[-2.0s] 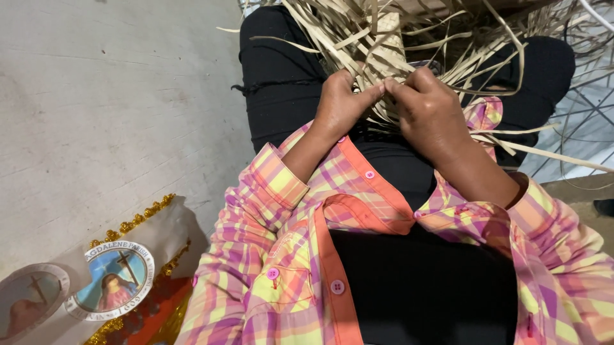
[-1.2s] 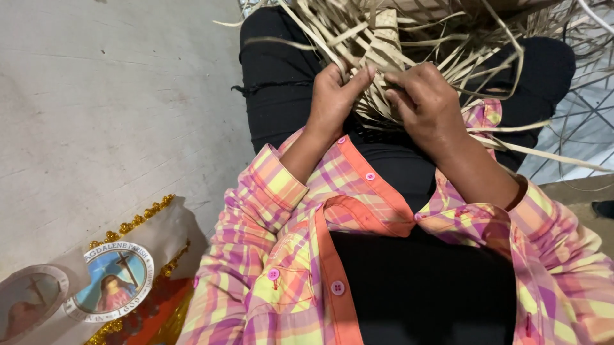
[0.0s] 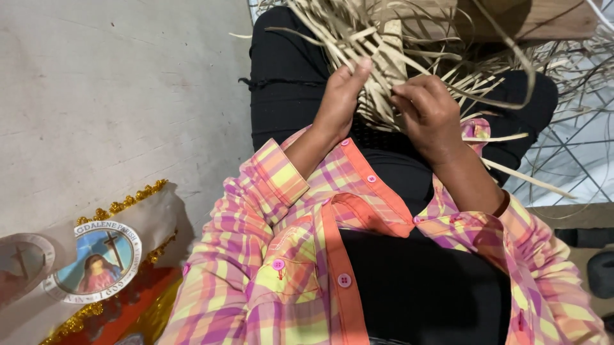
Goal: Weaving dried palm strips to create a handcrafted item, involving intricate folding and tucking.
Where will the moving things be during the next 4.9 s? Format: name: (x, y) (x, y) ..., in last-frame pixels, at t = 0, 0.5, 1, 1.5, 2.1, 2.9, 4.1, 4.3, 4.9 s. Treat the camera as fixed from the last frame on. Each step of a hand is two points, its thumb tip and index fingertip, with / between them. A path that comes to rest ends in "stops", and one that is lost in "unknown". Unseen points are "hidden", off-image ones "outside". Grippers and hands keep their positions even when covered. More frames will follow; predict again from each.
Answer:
woven palm piece with loose strips: (384, 65) (389, 70) (396, 62) (404, 55) (389, 63) (391, 61) (382, 57) stops
single dried palm strip: hidden hidden hidden hidden hidden hidden (386, 101) (386, 109) (395, 22)
left hand: (364, 65)/(377, 69) (382, 83)/(383, 76) (392, 69)/(392, 63) (411, 64)/(409, 52) (386, 92)/(387, 68) (387, 77)/(393, 42) (372, 124)/(368, 122) (377, 130)/(377, 128) (238, 70)/(238, 65)
right hand: (395, 98)/(399, 89) (408, 71)/(408, 67) (413, 97)/(417, 87) (416, 92)/(424, 92) (409, 83)/(412, 76) (403, 112)/(412, 103) (405, 67)/(400, 78) (388, 91)/(385, 98) outside

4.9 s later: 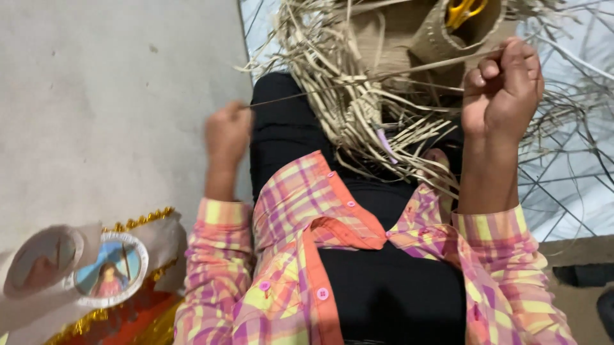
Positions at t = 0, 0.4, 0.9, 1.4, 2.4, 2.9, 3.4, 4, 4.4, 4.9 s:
woven palm piece with loose strips: (363, 107) (363, 107) (363, 107) (363, 107) (374, 114) (373, 112) (373, 113) (372, 115) (371, 117) (374, 121)
single dried palm strip: (374, 78) (376, 4) (351, 46) (363, 110) (394, 107) (392, 106) (391, 110) (391, 109) (389, 113) (392, 118)
left hand: (245, 113)/(245, 109) (244, 94)/(235, 66) (316, 152)/(313, 76) (337, 162)/(362, 136) (365, 105)/(364, 102) (358, 111)/(359, 107) (355, 113)/(357, 108) (356, 112)/(360, 110) (359, 114)/(358, 110) (359, 119)/(366, 108)
right hand: (521, 47)/(519, 48) outside (363, 43)/(355, 58) (365, 108)/(369, 105) (386, 146)/(388, 133) (387, 140)/(389, 132) (385, 143)/(386, 132) (386, 144)/(386, 133) (387, 146)/(382, 132) (382, 145)/(385, 137)

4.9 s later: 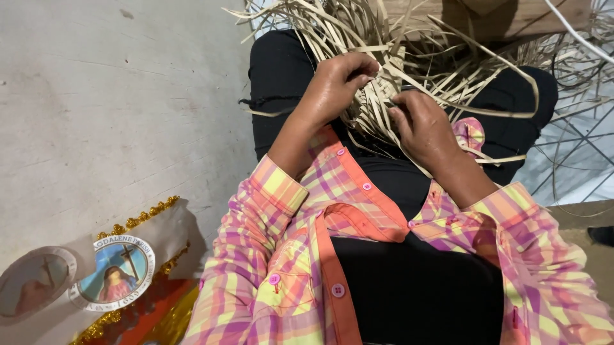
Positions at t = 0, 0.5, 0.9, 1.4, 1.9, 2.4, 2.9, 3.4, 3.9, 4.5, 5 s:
woven palm piece with loose strips: (384, 82) (387, 86) (389, 84) (388, 80) (389, 78) (390, 80) (392, 82) (385, 77) (385, 77) (387, 80) (372, 60)
left hand: (365, 83)/(374, 68) (375, 100)/(353, 108) (395, 90)/(382, 93) (379, 85)/(370, 86) (383, 88)/(375, 84) (380, 90)/(373, 83) (390, 99)/(379, 91) (386, 91)/(376, 83) (389, 87)/(379, 81) (385, 82)/(374, 77) (423, 100)/(426, 93)
right hand: (394, 111)/(397, 102) (400, 110)/(402, 98) (394, 113)/(399, 98) (393, 118)/(392, 93) (398, 123)/(395, 95) (405, 138)/(400, 113) (409, 123)/(406, 101) (397, 104)/(393, 97) (395, 105)/(402, 117) (418, 154)/(425, 163) (448, 139)/(446, 140)

